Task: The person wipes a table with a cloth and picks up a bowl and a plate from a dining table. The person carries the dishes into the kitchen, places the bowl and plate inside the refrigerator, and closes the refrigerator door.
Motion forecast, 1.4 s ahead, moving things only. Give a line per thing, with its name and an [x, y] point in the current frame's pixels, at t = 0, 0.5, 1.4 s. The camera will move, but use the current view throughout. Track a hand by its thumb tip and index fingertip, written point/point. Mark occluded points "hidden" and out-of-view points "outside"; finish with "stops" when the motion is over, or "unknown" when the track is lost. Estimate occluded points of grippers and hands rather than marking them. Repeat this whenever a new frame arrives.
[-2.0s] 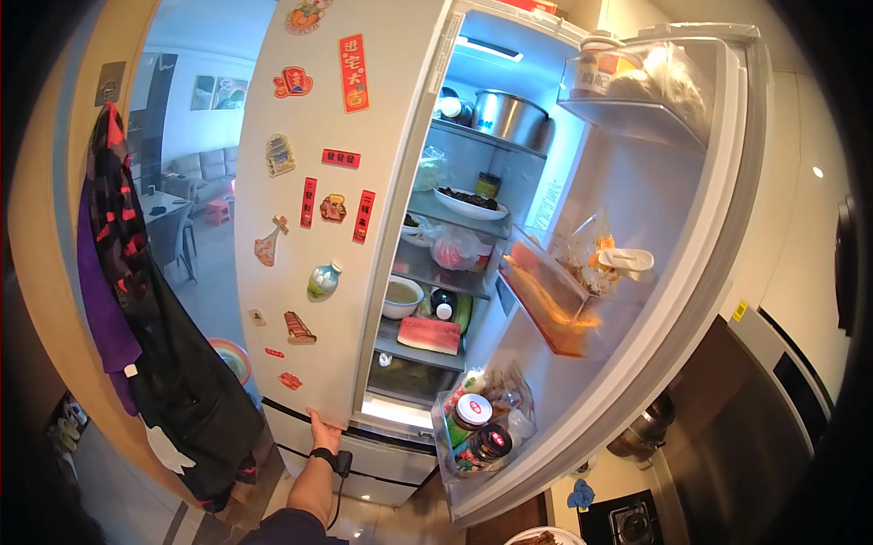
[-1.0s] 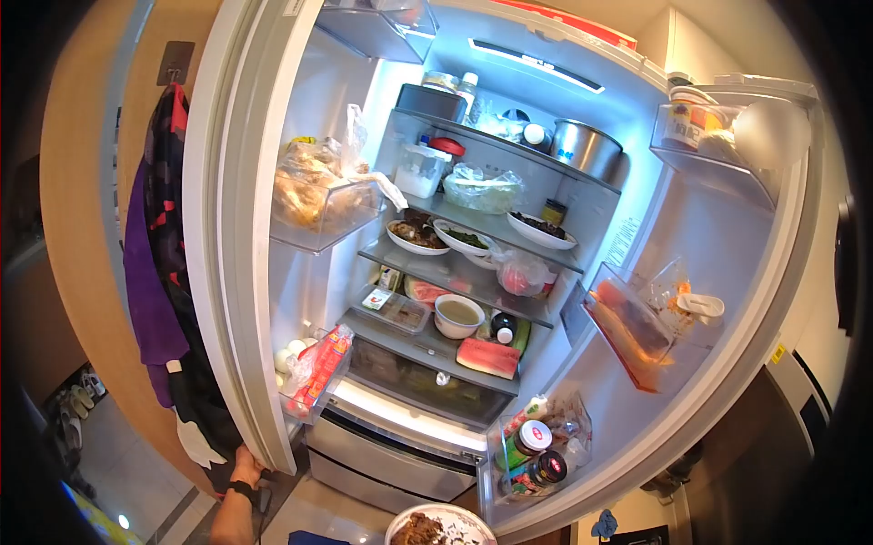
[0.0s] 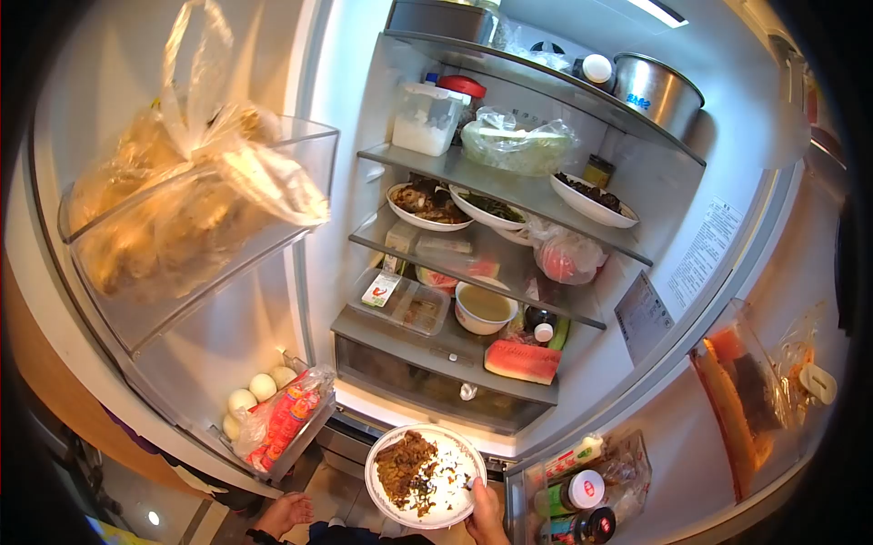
white left refrigerator door with magnets: [184, 259] [204, 276] [283, 319]
white plate with brown leftovers: [426, 476] [411, 408] [401, 293]
left hand: [297, 491]/[306, 497] [286, 495]/[290, 500] [278, 495]/[283, 500]
right hand: [476, 479]/[461, 475] [465, 420]/[443, 415] [436, 291]/[417, 299]

